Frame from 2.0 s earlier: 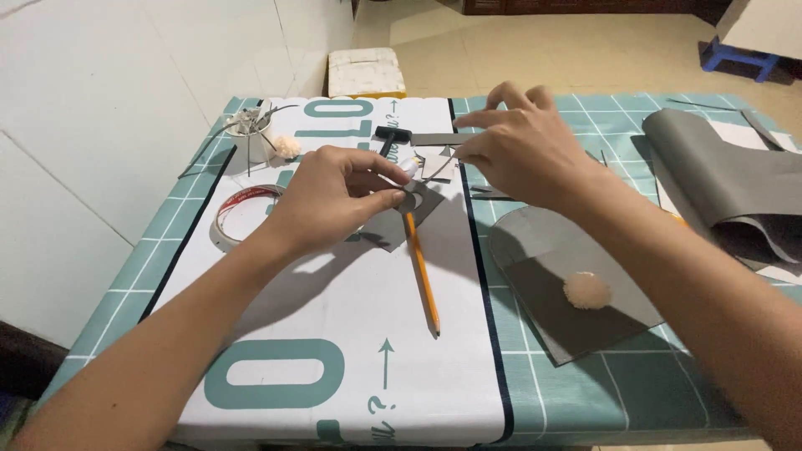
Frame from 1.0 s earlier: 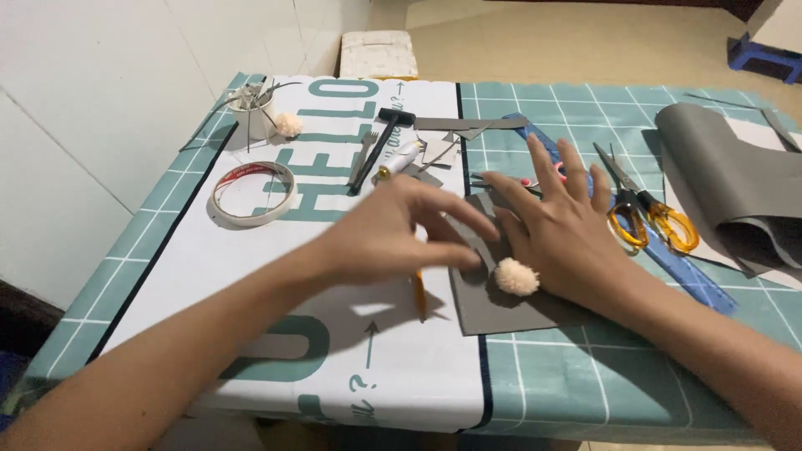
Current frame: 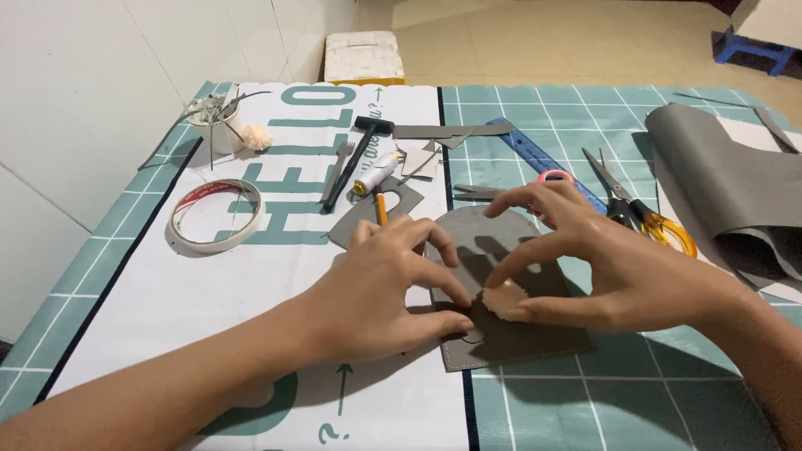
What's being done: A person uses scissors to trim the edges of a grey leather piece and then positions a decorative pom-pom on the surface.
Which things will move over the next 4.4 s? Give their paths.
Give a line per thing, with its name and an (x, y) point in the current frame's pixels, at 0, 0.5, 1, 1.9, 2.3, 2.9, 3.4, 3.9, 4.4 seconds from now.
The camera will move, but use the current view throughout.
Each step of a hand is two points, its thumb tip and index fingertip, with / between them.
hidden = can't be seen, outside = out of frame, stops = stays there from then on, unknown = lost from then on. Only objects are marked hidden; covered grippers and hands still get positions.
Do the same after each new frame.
left hand: (471, 327)/(469, 316) (479, 333)/(473, 316) (483, 342)/(468, 323) stops
right hand: (511, 314)/(488, 300) (506, 315)/(490, 317) (524, 287)/(497, 287) (538, 259)/(528, 265) (536, 308)/(519, 312) (534, 311)/(522, 313) (531, 306)/(523, 313) (549, 318)/(546, 328) (539, 321)/(542, 323)

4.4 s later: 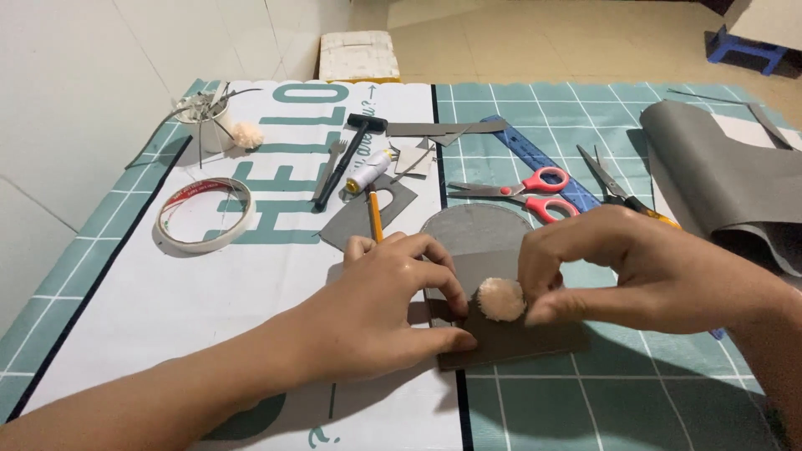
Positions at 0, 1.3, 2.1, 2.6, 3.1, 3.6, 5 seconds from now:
grey leather pouch with rounded flap: (499, 287) (499, 287) (501, 289) (490, 301) (486, 327) (486, 327) (476, 318)
peach pom-pom: (500, 298) (500, 298) (500, 298) (496, 313) (492, 339) stops
small rounded grey leather tab: hidden hidden (463, 329) (407, 199) (452, 251) (492, 231) (492, 236)
left hand: (473, 343)/(458, 324) (466, 342)/(457, 302) (461, 330)/(463, 320) (403, 199)/(403, 199) (436, 243)/(458, 234) (436, 239)/(441, 221) (444, 307)/(476, 286)
right hand: (532, 319)/(535, 322) (495, 272)/(485, 262) (495, 268)/(482, 262) (493, 268)/(486, 265) (484, 267)/(460, 238) (500, 241)/(497, 242) (499, 235)/(494, 250)

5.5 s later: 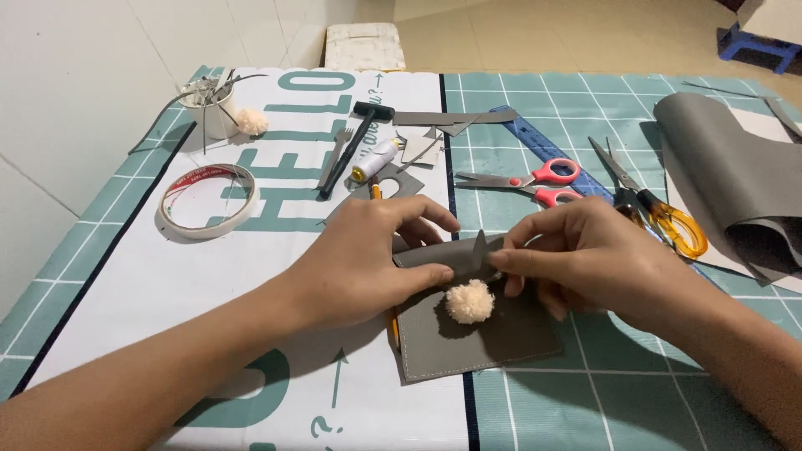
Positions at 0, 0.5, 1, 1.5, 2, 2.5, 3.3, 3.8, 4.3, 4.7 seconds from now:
grey leather pouch with rounded flap: (476, 307) (462, 263) (466, 256) (473, 261) (468, 256) (466, 251) (451, 239) (454, 241) (462, 249) (462, 253)
peach pom-pom: (469, 301) (466, 269) (481, 270) (492, 275) (478, 265) (480, 262) (462, 251) (470, 257) (470, 268) (469, 270)
small rounded grey leather tab: (482, 254) (483, 232) (475, 231) (477, 235) (487, 220) (489, 225) (491, 213) (470, 223) (462, 237) (461, 238)
left hand: (451, 273)/(454, 237) (452, 222)/(450, 211) (458, 235)/(461, 215) (467, 249)/(471, 206) (450, 220)/(457, 181) (448, 218)/(456, 181) (439, 204)/(431, 143) (439, 197)/(437, 158) (450, 210)/(453, 175) (453, 217)/(454, 190)
right hand: (490, 256)/(504, 280) (496, 242)/(497, 255) (489, 242)/(490, 246) (491, 247)/(494, 253) (504, 227)/(511, 239) (503, 233)/(510, 242) (506, 224)/(508, 221) (489, 232)/(475, 243) (477, 243)/(510, 291) (474, 246)/(533, 297)

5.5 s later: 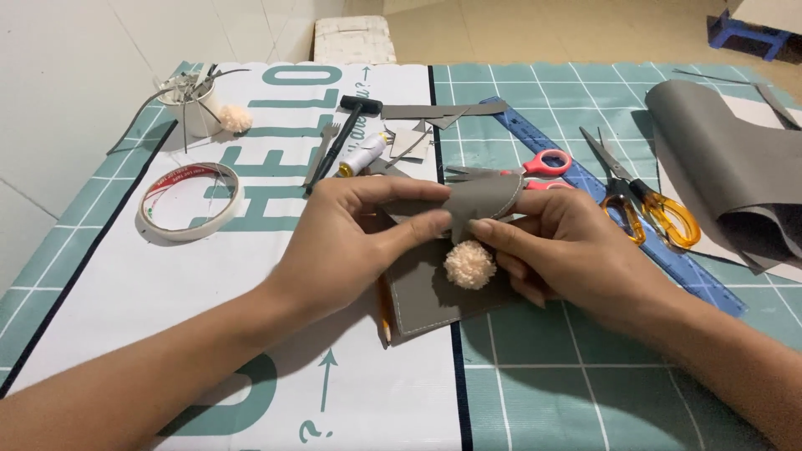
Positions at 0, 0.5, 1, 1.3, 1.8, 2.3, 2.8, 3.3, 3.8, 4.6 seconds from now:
grey leather pouch with rounded flap: (454, 256) (473, 283) (488, 272) stops
peach pom-pom: (470, 264) (493, 294) stops
small rounded grey leather tab: (461, 227) (491, 208) (435, 189) (328, 123) (402, 103) (410, 112) (416, 120) stops
grey leather scrap piece: hidden hidden (363, 195) (363, 195) (363, 195) (363, 195) (363, 195) (366, 193) (349, 135) (345, 75)
orange-handled scissors: (635, 192) (635, 192) (635, 192) (635, 192) (635, 192) (635, 192) (635, 192) (625, 183) (630, 192) (661, 201)
left hand: (446, 219)/(451, 199) (432, 225)/(440, 170) (424, 177)/(436, 187) (322, 113)/(318, 120) (389, 73)/(377, 94) (426, 148)/(407, 130) (405, 111)/(408, 79) (365, 219)/(335, 196) (346, 144)/(343, 135) (345, 118)/(326, 111)
right hand: (473, 226)/(502, 261) (502, 204)/(499, 224) (481, 227)/(469, 220) (492, 219)/(483, 170) (478, 241)/(459, 203) (485, 241)/(464, 209) (489, 240)/(482, 182) (620, 206)/(635, 201) (649, 221)/(638, 176) (656, 226)/(682, 197)

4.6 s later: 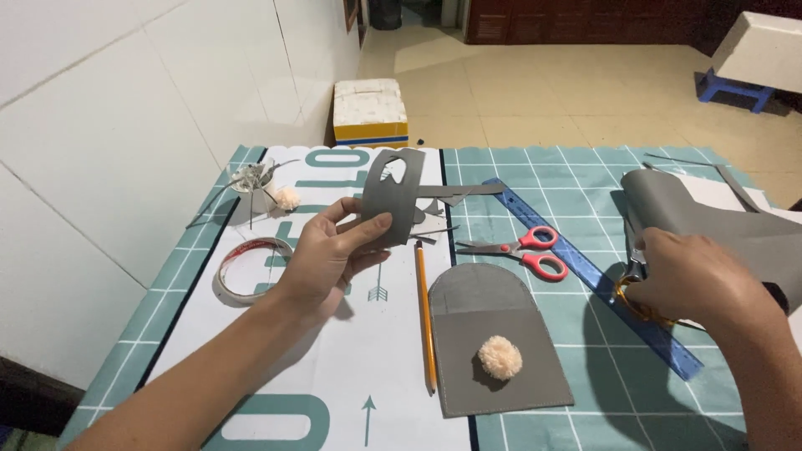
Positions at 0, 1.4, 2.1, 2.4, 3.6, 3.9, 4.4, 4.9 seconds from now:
grey leather scrap piece: (391, 198) (372, 201) (401, 214) (400, 216) (400, 215) (421, 221) (419, 227) (412, 223)
orange-handled scissors: (638, 269) (492, 259) (483, 274) (482, 276) (486, 274) (479, 274) (477, 271) (471, 260)
left hand: (388, 221)/(371, 211) (388, 212)/(377, 187) (405, 242)/(384, 189) (404, 242)/(390, 218) (403, 232)/(405, 225) (413, 247)/(421, 235) (411, 247)/(418, 242) (402, 230)/(402, 230)
right hand: (633, 292)/(654, 267) (496, 282)/(475, 236) (495, 301)/(470, 260) (488, 305)/(465, 264) (494, 298)/(464, 271) (487, 305)/(457, 271) (485, 300)/(462, 259) (489, 279)/(465, 250)

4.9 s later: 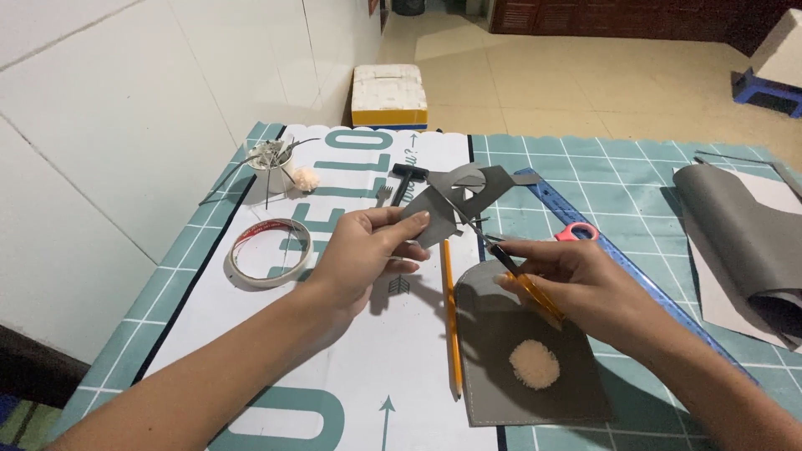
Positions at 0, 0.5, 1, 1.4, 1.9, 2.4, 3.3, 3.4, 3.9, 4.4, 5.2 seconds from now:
grey leather scrap piece: (441, 210) (427, 217) (424, 223) (432, 235) (431, 236) (426, 229) (436, 237) (434, 234) (428, 228) (434, 238) (431, 234)
orange-handled scissors: (500, 256) (524, 263) (501, 264) (498, 266) (498, 266) (503, 262) stops
left hand: (428, 217)/(427, 219) (426, 211)/(421, 220) (429, 221)/(432, 214) (442, 237)/(449, 222) (441, 237)/(445, 226) (430, 229)/(430, 222) (440, 239)/(448, 228) (438, 234)/(444, 225) (429, 227)/(436, 220) (440, 231)/(450, 227) (435, 227)/(443, 225)
right hand: (521, 277)/(493, 244) (522, 280)/(496, 240) (506, 296)/(490, 248) (502, 300)/(481, 250) (510, 294)/(484, 250) (526, 288)/(494, 245) (524, 291)/(494, 248) (522, 292)/(492, 247) (529, 285)/(498, 242) (514, 300)/(494, 245) (522, 294)/(495, 247)

